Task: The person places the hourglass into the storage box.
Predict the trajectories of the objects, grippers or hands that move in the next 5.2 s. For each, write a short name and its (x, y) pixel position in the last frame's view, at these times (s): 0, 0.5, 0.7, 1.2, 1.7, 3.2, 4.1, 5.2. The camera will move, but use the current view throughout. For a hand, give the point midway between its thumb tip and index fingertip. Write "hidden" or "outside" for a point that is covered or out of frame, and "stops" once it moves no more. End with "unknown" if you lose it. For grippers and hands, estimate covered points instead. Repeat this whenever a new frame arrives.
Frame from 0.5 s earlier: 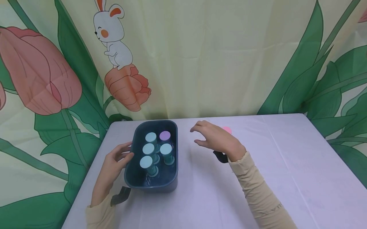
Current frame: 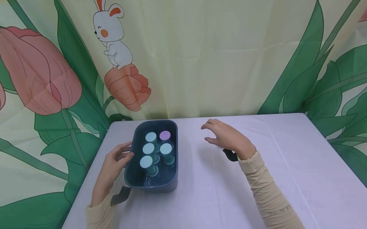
pink hourglass: (223, 137) (223, 137) (223, 137) (223, 137) (221, 137) (209, 136) (198, 140) (190, 142)
right hand: (207, 135) (215, 131) (218, 130) (221, 132) (223, 132) (212, 131) (200, 135) (185, 137)

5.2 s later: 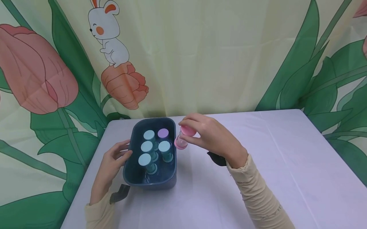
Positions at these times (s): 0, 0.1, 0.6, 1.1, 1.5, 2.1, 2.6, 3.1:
pink hourglass: (185, 137) (183, 139) (175, 144) (169, 146) (164, 150) (165, 155) (165, 160) (163, 164)
right hand: (183, 134) (181, 136) (172, 141) (165, 143) (159, 148) (160, 154) (159, 158) (159, 163)

